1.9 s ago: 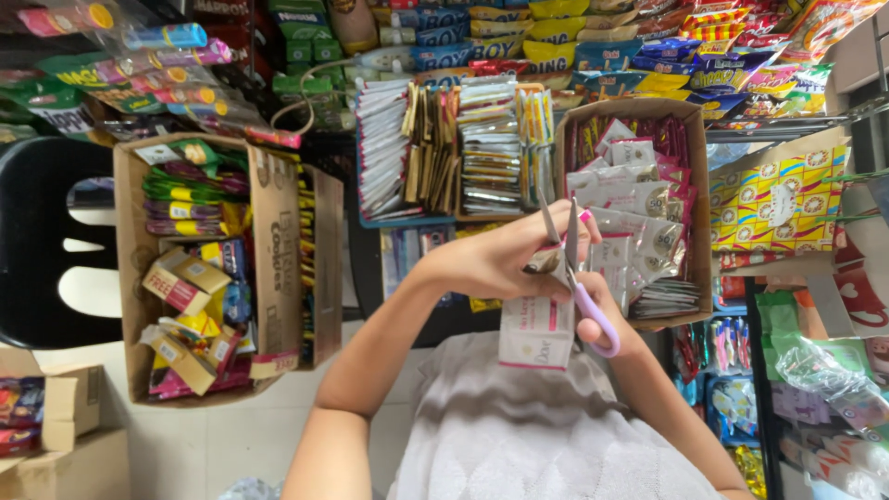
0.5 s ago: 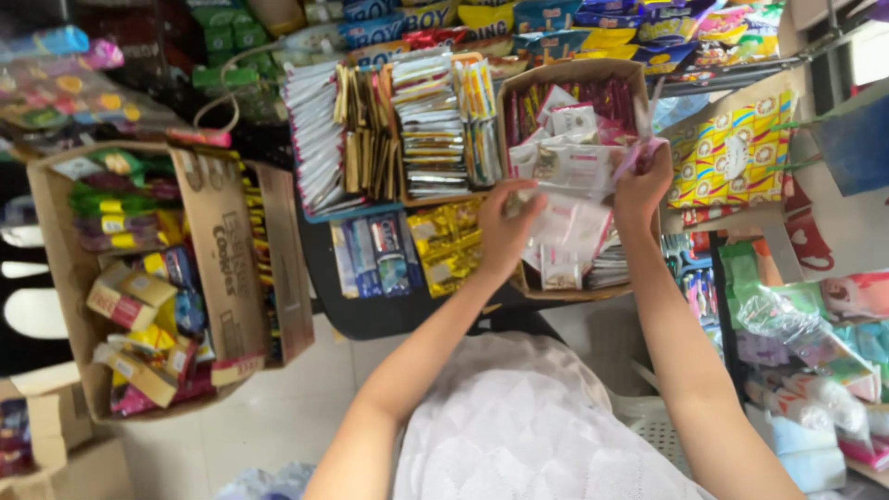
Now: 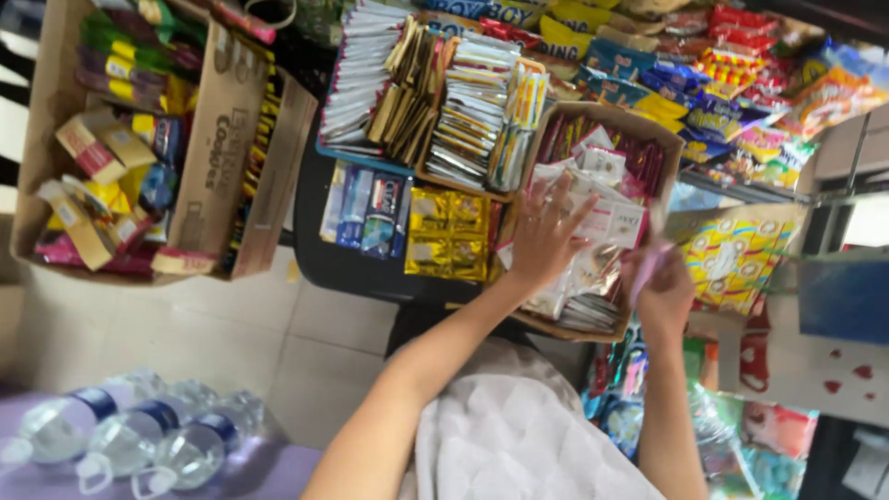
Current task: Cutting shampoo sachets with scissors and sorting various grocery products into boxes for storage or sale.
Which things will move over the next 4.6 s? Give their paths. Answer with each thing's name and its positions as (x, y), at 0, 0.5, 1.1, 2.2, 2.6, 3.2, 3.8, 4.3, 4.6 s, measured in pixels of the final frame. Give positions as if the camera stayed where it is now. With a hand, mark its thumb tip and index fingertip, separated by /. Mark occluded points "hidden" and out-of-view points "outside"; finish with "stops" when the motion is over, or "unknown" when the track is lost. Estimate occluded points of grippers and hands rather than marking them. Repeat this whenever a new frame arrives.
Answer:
purple-handled scissors: (647, 257) (480, 230) (419, 217) hidden hidden hidden hidden hidden (399, 231)
white and pink Dove sachet: (604, 219) (577, 220) stops
tan cardboard strip marked FREE: (90, 150) (90, 150) (90, 150) (45, 247) (54, 242) (63, 228) (58, 213) hidden hidden
blue Clear sachet bundle with yellow tape: (160, 156) (160, 156) (160, 156) (159, 178) (175, 194) (179, 47) (106, 37) (116, 52) (112, 70)
crumpled wad of yellow tape: hidden hidden hidden (153, 201) (157, 218) (122, 80) (50, 96) (83, 99) (103, 100)
white and green Cream Silk sachet bundle with pink tape: hidden hidden hidden hidden hidden (118, 185) (118, 185) (117, 181) (162, 182)
left hand: (591, 244)/(594, 197) (499, 252)/(467, 219) (123, 229)/(100, 218) (97, 269)/(82, 252) (98, 262)/(77, 246) (100, 260)/(81, 239) (83, 248)/(58, 218) (110, 181)/(89, 160) (172, 211)/(133, 175)
right hand: (628, 264)/(640, 255) (494, 249)/(494, 245) (445, 218)/(448, 212) (182, 187)/(170, 139) (169, 188)/(191, 166) (181, 38)/(191, 16) (61, 83)/(52, 68) (121, 17)/outside (103, 45)/(76, 19)

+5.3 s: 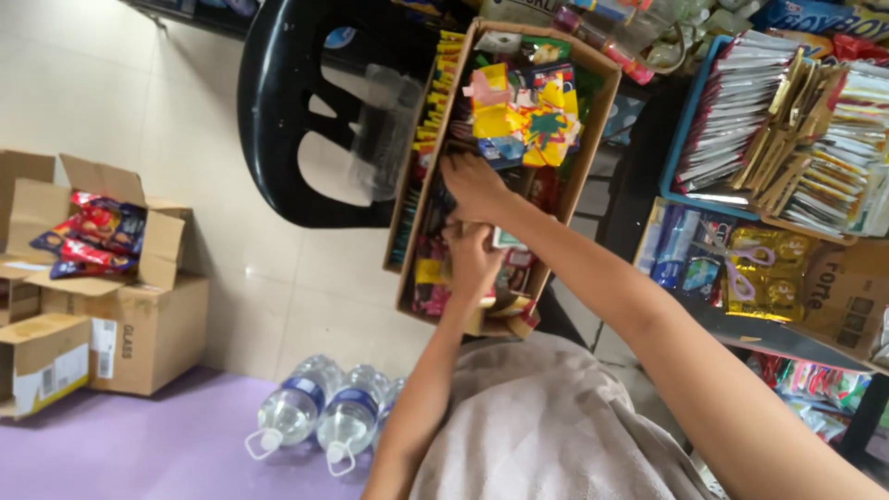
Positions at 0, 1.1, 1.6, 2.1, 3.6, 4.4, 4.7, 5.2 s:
tan cardboard strip marked FREE: hidden (482, 258) (480, 259) (468, 264) hidden hidden hidden (491, 332)
white and blue Dove sachet pack: hidden (504, 209) (703, 238) (781, 281) (776, 274) (776, 274) hidden hidden
white and blue Dove sachet pack: hidden hidden hidden hidden (479, 185) (685, 240) (765, 290) (770, 285)
white and green Cream Silk sachet bundle with pink tape: (506, 239) (531, 262) (530, 260) (513, 263) (435, 271) (436, 281) stops
left hand: (505, 244)/(496, 227) (508, 283)/(502, 279) (506, 276)/(502, 274) (490, 277)/(490, 273) (421, 290)/(395, 279) (421, 298)/(401, 291) stops
right hand: (455, 219)/(447, 163) (526, 221)/(517, 201) (752, 236)/(749, 233) (815, 294)/(818, 289) (491, 184)/(480, 146) (708, 255)/(702, 249) (768, 310)/(772, 299) (769, 301)/(818, 310)

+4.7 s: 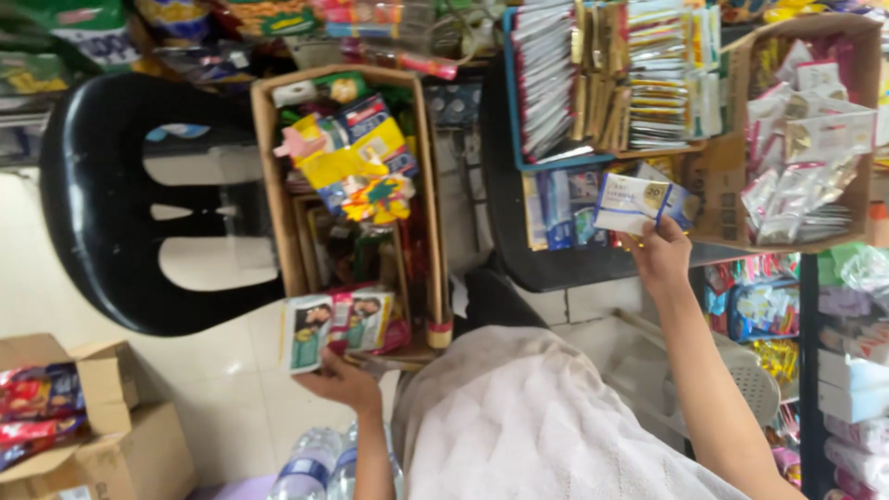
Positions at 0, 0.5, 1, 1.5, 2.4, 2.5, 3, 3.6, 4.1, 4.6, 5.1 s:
tan cardboard strip marked FREE: hidden (405, 349) (364, 357) (318, 417) (295, 459) (294, 453) (347, 386) hidden hidden (637, 174) (618, 176)
white and blue Dove sachet pack: (639, 206) (646, 198) (626, 178) stops
white and green Cream Silk sachet bundle with pink tape: (338, 328) (331, 326) (307, 322) (297, 352) (276, 395) (276, 387) (337, 311) (595, 232) (651, 189) (688, 169) (678, 154)
purple and yellow sachet pack: hidden hidden hidden hidden (337, 240) (333, 238) (468, 254) (694, 183) (722, 164) stops
left hand: (323, 349)/(298, 348) (319, 351)/(298, 356) (274, 370)/(248, 373) (250, 406)/(222, 400) (216, 449)/(238, 398) (216, 441)/(239, 391) (304, 335)/(303, 298) (624, 227)/(587, 188) (650, 173)/(637, 161) (653, 183)/(641, 154) (635, 172)/(607, 159)
right hand: (643, 224)/(643, 213) (647, 214)/(686, 207) (382, 226)/(376, 221) (340, 218)/(322, 204) (334, 236)/(328, 224) (326, 240)/(327, 224) (463, 228)/(460, 222) (715, 152)/(720, 142) (682, 178)/(684, 177) (722, 166)/(740, 122) (646, 198)/(641, 177)

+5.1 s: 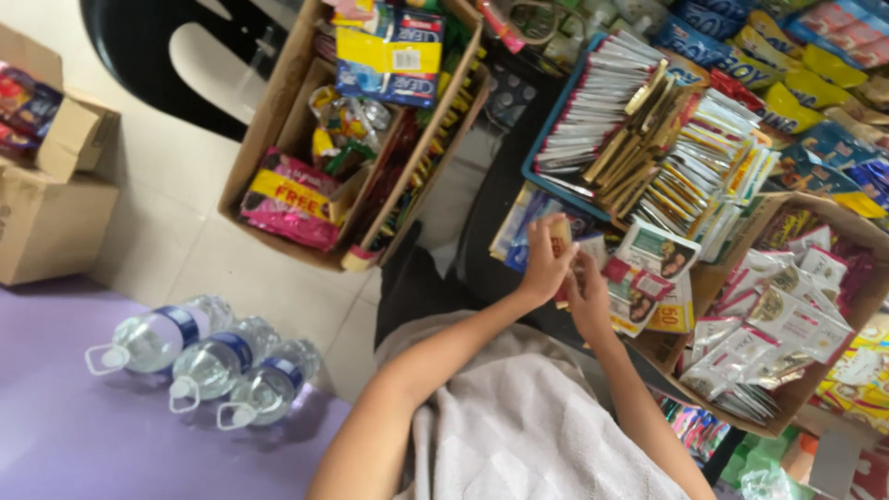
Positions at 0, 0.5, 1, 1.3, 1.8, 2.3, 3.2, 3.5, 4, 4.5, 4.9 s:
tan cardboard strip marked FREE: (560, 239) (482, 161) (394, 15) outside outside outside hidden hidden hidden hidden hidden
crumpled wad of yellow tape: (338, 143) (338, 143) (372, 128) (368, 153) (314, 185) (460, 37) (331, 84) (306, 93) stops
white and gold sachet stack: hidden hidden (320, 84) (320, 84) (349, 130) (349, 135) (349, 149) (364, 132) (265, 173) (270, 163) (315, 167)
white and gold Dove sachet strip: hidden hidden hidden hidden hidden hidden hidden hidden (355, 129) (362, 142) (370, 156)
left hand: (575, 245)/(560, 217) (347, 160)/(323, 132) (366, 154)/(363, 132) (348, 167)/(347, 143) (290, 171)/(298, 179) (389, 18)/outside (287, 51)/(248, 21) (226, 31)/(209, 6) (257, 140)/(267, 152) (245, 135)/(282, 129) (313, 148)/(322, 144)
right hand: (568, 272)/(575, 250) (490, 175)/(498, 147) (397, 25)/outside (334, 65)/(334, 51) (346, 145)/(355, 115) (343, 144)/(349, 127) (339, 150)/(345, 144) (361, 125)/(369, 123) (369, 139)/(355, 122) (372, 130)/(375, 130) (364, 186)/(358, 175)

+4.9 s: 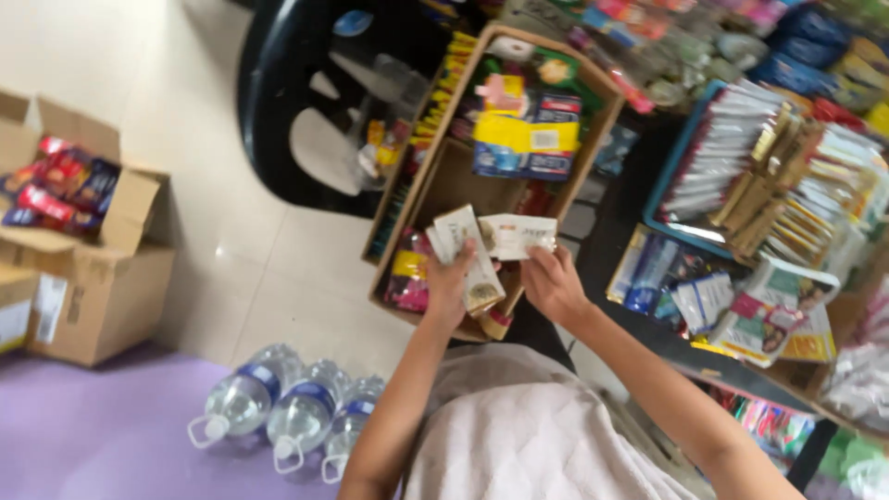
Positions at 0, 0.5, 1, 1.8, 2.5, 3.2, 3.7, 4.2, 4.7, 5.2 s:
white and gold sachet stack: (465, 256) (553, 264) (697, 327) (850, 354) outside stops
white and gold Dove sachet strip: (520, 236) (637, 294) (734, 340) outside outside stops
green shampoo sachet: hidden (466, 243) (466, 243) (466, 243) (466, 243) (487, 232) (488, 233) (488, 241) (677, 290) (688, 282)
pinkish-brown sachet: hidden hidden hidden hidden hidden hidden hidden (455, 221) (673, 258) (707, 261)
pink Sunsilk sachet bundle with yellow FREE tape: (410, 271) (410, 271) (410, 271) (410, 271) (410, 271) (410, 271) (410, 271) (410, 271) (451, 277) (446, 282)
left hand: (472, 242)/(468, 231) (584, 286)/(573, 253) (705, 326)/(708, 325) (851, 331)/(861, 332) (649, 299)/(642, 282) (467, 233)/(460, 209) (485, 231)/(474, 228) (460, 248)/(460, 242) (446, 270)/(438, 226) (436, 267)/(431, 213)
right hand: (527, 271)/(524, 263) (642, 315)/(633, 296) (732, 339)/(727, 330) (876, 366)/(873, 355) outside (578, 247)/(572, 242) (490, 240)/(480, 206) (499, 231)/(493, 219) (689, 282)/(709, 281) (696, 288)/(697, 268)

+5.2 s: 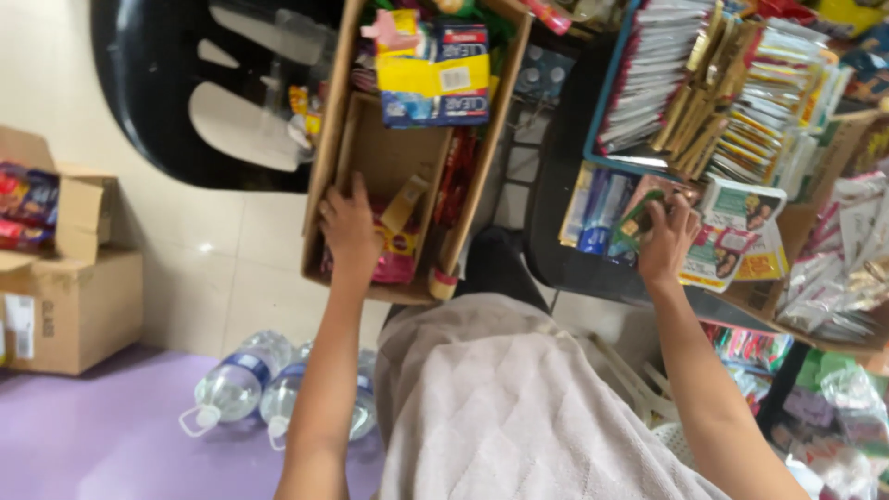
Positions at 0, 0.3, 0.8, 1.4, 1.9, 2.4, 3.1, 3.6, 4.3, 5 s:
green shampoo sachet: (642, 219) (657, 203) (633, 192) (600, 206) (613, 199) (585, 221) (611, 211) (775, 138) (741, 132) (741, 132)
green shampoo sachet: hidden hidden hidden hidden hidden hidden (630, 254) (637, 253) (450, 318) (329, 322)
pink Sunsilk sachet bundle with yellow FREE tape: (389, 247) (393, 230) (427, 202) (402, 207) (538, 209) (776, 200) (767, 159) stops
left hand: (372, 233)/(355, 174) (379, 235)/(346, 178) (433, 227)/(402, 187) (400, 228)/(386, 171) (520, 232)/(514, 168) (774, 217)/(772, 157) (607, 244)/(570, 215) (623, 261)/(612, 221) (430, 311)/(435, 298) (299, 270)/(287, 252)
right hand: (649, 225)/(649, 203) (613, 215)/(654, 181) (612, 204)/(632, 186) (606, 216)/(600, 192) (613, 228)/(612, 202) (607, 244)/(601, 219) (669, 222)/(670, 220) (818, 148)/(840, 135) (429, 245)/(401, 244) (426, 250)/(412, 252)

